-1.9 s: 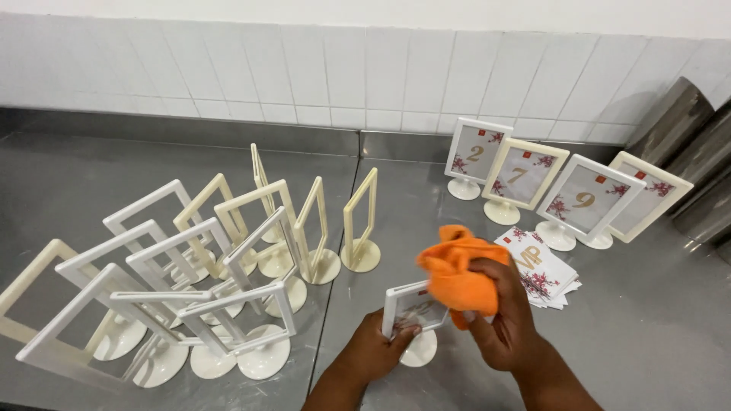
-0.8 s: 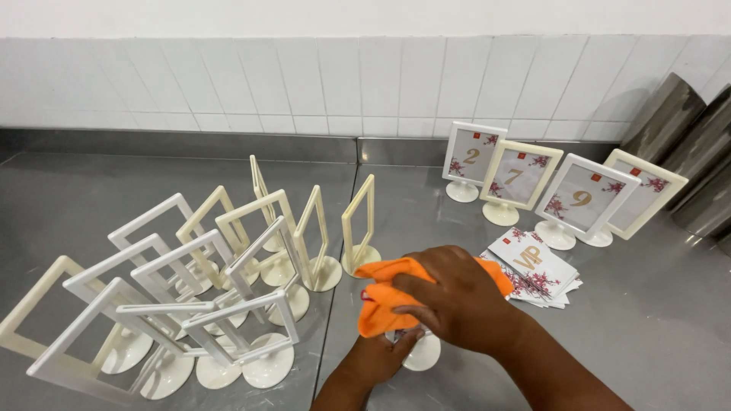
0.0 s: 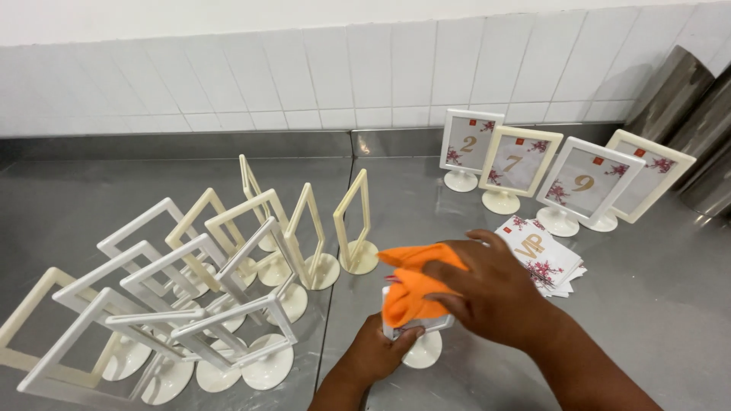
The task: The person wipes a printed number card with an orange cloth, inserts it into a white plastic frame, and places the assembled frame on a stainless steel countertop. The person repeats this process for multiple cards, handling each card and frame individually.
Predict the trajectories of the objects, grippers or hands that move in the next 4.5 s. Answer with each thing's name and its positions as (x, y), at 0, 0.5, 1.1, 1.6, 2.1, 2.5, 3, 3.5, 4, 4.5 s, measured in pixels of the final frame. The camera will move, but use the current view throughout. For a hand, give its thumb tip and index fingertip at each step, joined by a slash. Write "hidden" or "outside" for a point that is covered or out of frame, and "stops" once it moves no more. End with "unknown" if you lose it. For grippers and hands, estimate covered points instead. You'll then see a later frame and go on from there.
orange cloth: (418, 284) (385, 293) (424, 277) (428, 277) (375, 289) (442, 285) (410, 287) (373, 299) (459, 291) (447, 294)
left hand: (420, 327)/(415, 305) (416, 329)/(415, 311) (422, 328)/(420, 312) (422, 329)/(421, 322) (417, 330)/(413, 310) (424, 332)/(422, 328) (423, 330)/(419, 322) (414, 332)/(407, 310) (423, 331)/(425, 322) (424, 332)/(423, 324)
right hand: (432, 292)/(426, 271) (405, 295)/(389, 284) (438, 284)/(419, 265) (443, 288)/(442, 269) (399, 290)/(389, 284) (450, 291)/(444, 275) (428, 295)/(422, 277) (400, 299)/(376, 281) (461, 289)/(447, 273) (449, 295)/(439, 280)

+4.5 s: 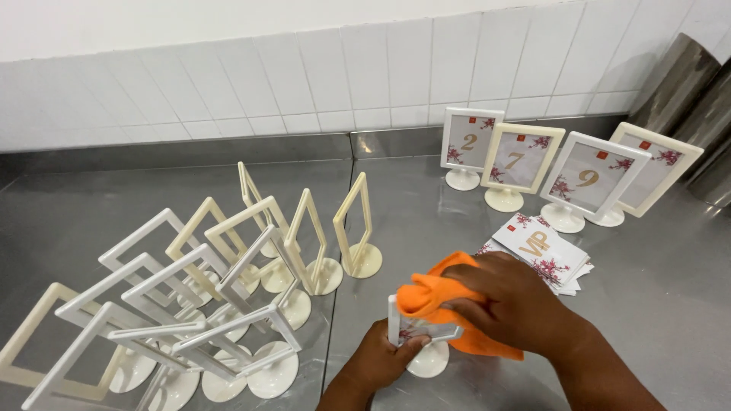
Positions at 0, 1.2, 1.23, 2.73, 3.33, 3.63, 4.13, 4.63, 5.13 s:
orange cloth: (448, 299) (465, 343) (465, 343) (464, 328) (470, 348) (471, 338) (448, 368) (478, 371) (440, 375)
white stand frame with number 12 card: (424, 325) (423, 317) (423, 316) (430, 330) (438, 312) (449, 289) (451, 288) (446, 292) (455, 284)
left hand: (427, 337)/(427, 329) (414, 374)/(372, 328) (411, 378)/(371, 332) (397, 354)/(387, 322) (434, 300)/(471, 264) (443, 292)/(477, 270) (445, 288)/(476, 282) (442, 292)/(474, 290) (446, 295)/(484, 286)
right hand: (450, 300)/(440, 285) (461, 319)/(452, 305) (462, 320)/(451, 304) (464, 326)/(448, 294) (473, 321)/(463, 301) (482, 310)/(478, 297) (459, 396)/(438, 361) (490, 348)/(477, 328) (446, 394)/(437, 359)

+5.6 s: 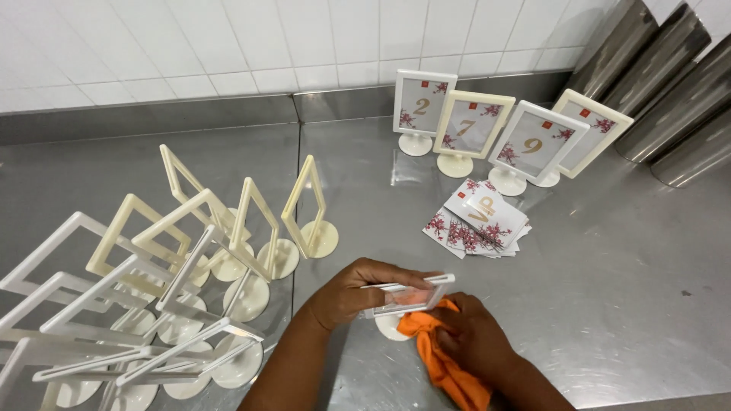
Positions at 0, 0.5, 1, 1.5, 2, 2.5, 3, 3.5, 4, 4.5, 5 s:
orange cloth: (439, 351) (425, 354) (432, 356) (419, 316) (415, 357) (414, 339) (394, 248) (411, 310) (420, 277) (375, 334) (367, 249)
white stand frame with number 12 card: (407, 299) (398, 285) (408, 292) (404, 277) (402, 277) (400, 277) (395, 287) (406, 267) (397, 263) stops
left hand: (394, 301)/(428, 287) (419, 315)/(360, 226) (423, 336)/(418, 231) (419, 308)/(413, 223) (414, 306)/(410, 228) (412, 303)/(410, 227) (405, 321)/(410, 224) (399, 314)/(402, 223) (391, 299)/(391, 215) (390, 295)/(395, 213) (368, 263)/(376, 239)
right hand: (441, 336)/(425, 315) (425, 341)/(410, 318) (416, 336)/(404, 326) (413, 283)/(400, 272) (411, 334)/(398, 318) (413, 336)/(402, 311) (403, 283)/(407, 239) (401, 328)/(399, 294) (393, 255)/(398, 230) (381, 344)/(381, 307) (386, 266)/(365, 250)

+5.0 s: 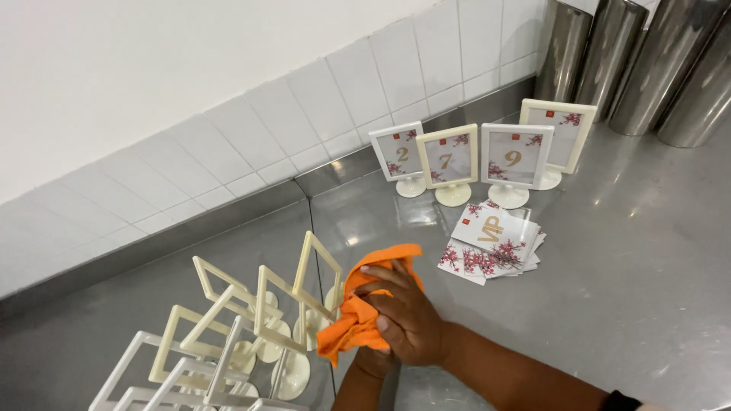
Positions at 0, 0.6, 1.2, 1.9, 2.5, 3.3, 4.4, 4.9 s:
orange cloth: (363, 304) (410, 271) (418, 298) (413, 297) (427, 327) (427, 323) (435, 325) (518, 336)
white stand frame with number 12 card: (394, 306) (390, 307) (372, 318) (373, 319) (384, 315) (392, 310) (397, 307) (400, 308)
left hand: (387, 311)/(392, 285) (379, 340)/(410, 295) (329, 318)/(354, 309) (336, 315)/(358, 296) (339, 313)/(360, 292) (350, 310)/(374, 292) (356, 305)/(378, 287) (352, 304)/(365, 268)
right hand: (381, 316)/(365, 303) (415, 263)/(403, 262) (396, 306)/(398, 304) (400, 310)/(400, 307) (413, 327)/(401, 310) (419, 317)/(404, 293) (435, 322)/(424, 304) (534, 291)/(513, 295)

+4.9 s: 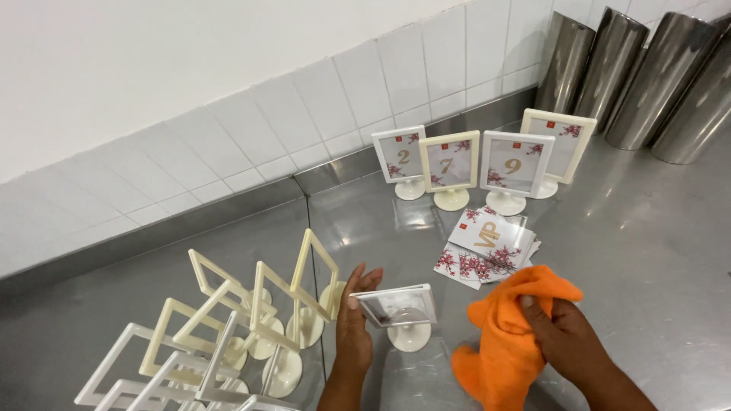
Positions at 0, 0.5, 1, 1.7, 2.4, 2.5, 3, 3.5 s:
orange cloth: (509, 337) (367, 376) outside (391, 271) (369, 293) (373, 292) (379, 311) (390, 321)
white stand frame with number 12 card: (399, 308) (399, 308) (399, 308) (412, 297) (406, 298) (402, 296) (411, 299) (407, 299)
left hand: (349, 300)/(362, 266) (417, 396)/(386, 360) (328, 399)/outside (384, 295)/(389, 292) (353, 308)/(364, 289) (357, 310)/(369, 292) (386, 311)/(392, 287) (383, 314)/(386, 299)
right hand: (526, 294)/(506, 297) outside/(378, 352) (414, 312)/(421, 250) (426, 281)/(410, 286) (422, 282)/(411, 286) (424, 280)/(411, 282) (431, 280)/(422, 286) (427, 284)/(417, 287)

